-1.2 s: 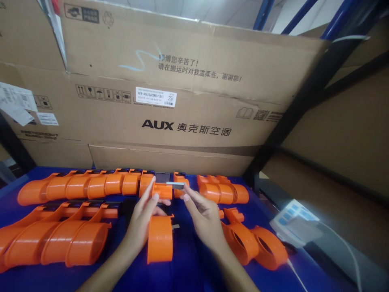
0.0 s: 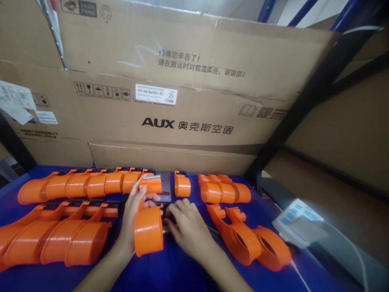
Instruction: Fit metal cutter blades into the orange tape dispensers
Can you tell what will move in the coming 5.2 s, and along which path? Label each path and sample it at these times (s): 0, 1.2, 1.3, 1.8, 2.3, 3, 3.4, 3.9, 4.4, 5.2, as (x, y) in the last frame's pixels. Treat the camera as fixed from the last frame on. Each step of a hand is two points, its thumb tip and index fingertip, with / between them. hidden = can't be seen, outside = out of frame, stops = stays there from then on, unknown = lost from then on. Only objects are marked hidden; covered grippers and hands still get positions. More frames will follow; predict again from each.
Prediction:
metal cutter blade: hidden (171, 192) (168, 191) (166, 189) (165, 189) (164, 189) (163, 189) (166, 189) (165, 190) hidden
black roller: hidden (173, 198) (170, 196) (166, 194) (165, 194) (164, 195) (163, 194) (166, 195) (165, 195) hidden
blue plastic side plate: hidden hidden hidden hidden hidden (179, 195) (178, 198) (177, 203) (175, 204) (175, 207)
right hand: (170, 216)/(169, 215) (180, 203)/(174, 192) (183, 201)/(177, 190) (194, 203)/(196, 203) (190, 207)/(190, 204) (181, 197)/(186, 197) (176, 202)/(181, 197) (178, 204)/(180, 210) (177, 206)/(177, 212) (180, 199)/(181, 195)

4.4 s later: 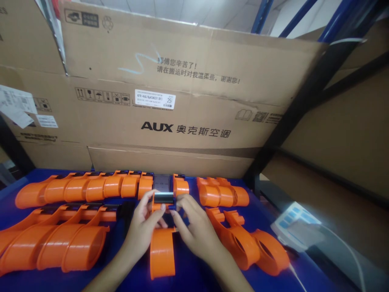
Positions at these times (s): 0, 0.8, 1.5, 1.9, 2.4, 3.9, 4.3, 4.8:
orange tape dispenser: (162, 241) (164, 249) (159, 239) (160, 243) (160, 249) (173, 220) (171, 218) (160, 202)
blue plastic side plate: (173, 208) (173, 211) (161, 199) (161, 202) (162, 209) (170, 203) (168, 203) (174, 209)
left hand: (166, 203)/(160, 192) (176, 215)/(179, 202) (162, 200)/(167, 198) (161, 198)/(167, 198) (161, 204)/(173, 203) (158, 202)/(157, 190) (155, 205)/(152, 188) (153, 202)/(154, 186)
right hand: (175, 210)/(175, 215) (178, 202)/(179, 198) (189, 208)/(188, 209) (193, 226)/(187, 222) (191, 196)/(192, 198) (179, 209)/(180, 196) (177, 212)/(178, 196) (172, 220)/(174, 193)

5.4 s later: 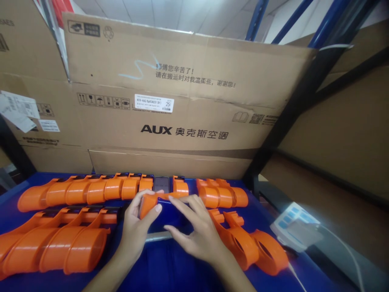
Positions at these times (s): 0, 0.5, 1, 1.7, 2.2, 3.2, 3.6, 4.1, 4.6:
orange tape dispenser: (157, 204) (178, 212) (160, 222) (166, 197) (198, 181) (192, 191) stops
orange tape dispenser: (207, 193) (207, 193) (207, 193) (207, 193) (207, 193) (208, 194) (209, 187) (168, 202) (149, 217)
blue plastic side plate: (170, 212) (169, 191) (158, 201) hidden hidden hidden hidden hidden hidden
left hand: (160, 203)/(152, 192) (150, 203)/(155, 185) (149, 195)/(152, 192) (145, 191)/(153, 191) (154, 196)/(156, 192) (156, 199)/(159, 194) (157, 199)/(160, 195) (156, 196)/(156, 187) (143, 192)/(153, 201)
right hand: (170, 224)/(169, 196) (185, 202)/(180, 192) (177, 216)/(172, 197) (178, 207)/(180, 185) (198, 187)/(209, 173) (210, 195)/(215, 184) (207, 190)/(214, 184) (179, 220)/(185, 200) (171, 226)/(169, 221)

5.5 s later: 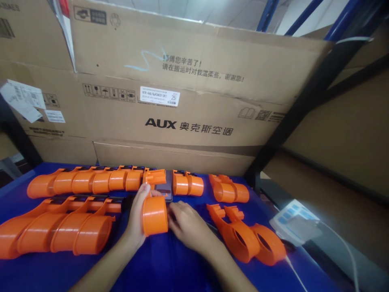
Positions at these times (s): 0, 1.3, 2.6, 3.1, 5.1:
orange tape dispenser: (155, 207) (156, 208) (161, 221) (164, 226) hidden
metal cutter blade: hidden (174, 203) (188, 186) (185, 188) hidden
left hand: (149, 185)/(157, 194) (151, 185)/(156, 195) (162, 191)/(164, 189) (166, 190)/(168, 187) unknown
right hand: (169, 216)/(169, 217) (180, 206)/(175, 205) (193, 188)/(194, 185) (189, 191)/(189, 187) (159, 221)/(156, 218)

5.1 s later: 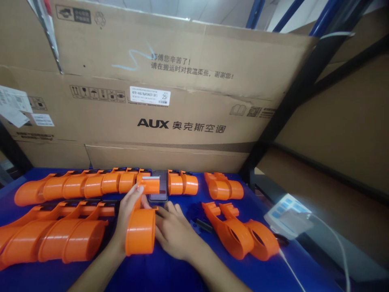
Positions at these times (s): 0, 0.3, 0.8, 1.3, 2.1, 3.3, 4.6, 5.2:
orange tape dispenser: hidden (145, 221) (160, 232) (162, 235) (155, 236) (159, 237) (161, 232) (162, 234)
metal cutter blade: hidden (153, 179) (164, 186) (165, 189) (163, 188) (162, 190) stops
black roller: hidden (165, 210) (171, 191) (167, 194) (163, 194) stops
blue plastic side plate: hidden hidden hidden hidden hidden (187, 201) (176, 199) (174, 200)
right hand: (153, 223)/(151, 220) (168, 205)/(166, 202) (179, 194)/(177, 188) (177, 196)/(172, 189) (199, 227)/(190, 220) (188, 198)/(182, 190) (173, 198)/(178, 197) (174, 200)/(174, 204)

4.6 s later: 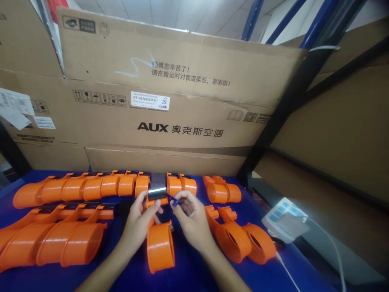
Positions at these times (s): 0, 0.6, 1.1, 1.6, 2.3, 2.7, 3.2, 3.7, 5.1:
orange tape dispenser: (160, 235) (160, 237) (159, 237) (160, 236) (160, 246) (157, 242) (154, 238) (157, 251) (172, 222)
blue plastic side plate: (174, 201) (173, 202) (174, 203) (170, 203) (169, 204) (166, 203) (155, 199) (164, 209) (168, 200)
left hand: (161, 199)/(158, 195) (162, 200)/(160, 195) (162, 201)/(158, 193) (162, 200)/(160, 193) (168, 208)/(171, 193) (166, 205)/(168, 193) (153, 193)/(159, 192) (165, 201)/(171, 203) (158, 203)/(153, 189)
right hand: (172, 200)/(176, 199) (173, 202)/(172, 207) (173, 205)/(174, 210) (173, 207)/(174, 210) (171, 204)/(174, 194) (170, 203)/(176, 201) (182, 226)/(178, 224) (185, 204)/(182, 202) (174, 204)/(173, 191)

